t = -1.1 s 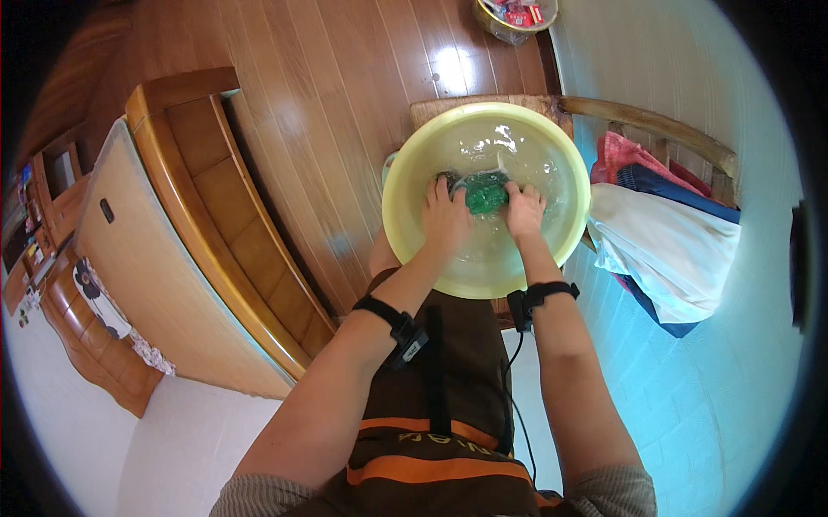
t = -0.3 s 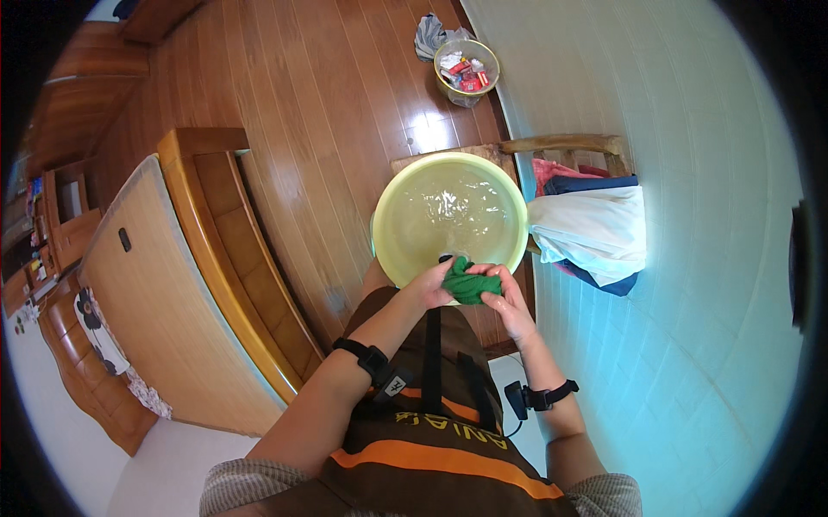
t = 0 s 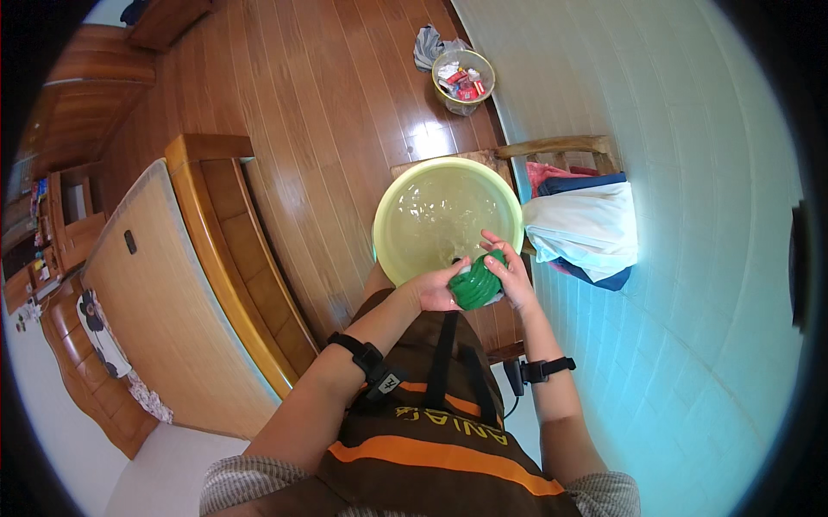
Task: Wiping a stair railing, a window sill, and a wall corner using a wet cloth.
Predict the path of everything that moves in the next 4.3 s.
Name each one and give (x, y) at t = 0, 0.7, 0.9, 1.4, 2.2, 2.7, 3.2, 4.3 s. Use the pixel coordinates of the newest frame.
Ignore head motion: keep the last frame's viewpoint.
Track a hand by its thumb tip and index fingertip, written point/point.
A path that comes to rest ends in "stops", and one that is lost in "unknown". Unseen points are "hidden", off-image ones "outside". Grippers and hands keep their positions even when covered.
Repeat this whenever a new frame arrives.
green and white cloth: (476, 282) (482, 279) (478, 277) (464, 267) (467, 283) (385, 288) (196, 240) (135, 43)
left hand: (463, 253)/(487, 268) (483, 283)/(497, 284) (491, 290)/(493, 284) (479, 280)/(462, 247) (476, 301)/(465, 259) (360, 291)/(385, 242) (180, 239)/(192, 216) (123, 72)/(126, 71)
right hand: (484, 257)/(489, 244) (475, 247)/(463, 241) (467, 242)/(456, 241) (455, 231)/(452, 232) (484, 263)/(474, 264) (388, 295)/(390, 252) (160, 205)/(165, 200) (138, 12)/(144, 15)

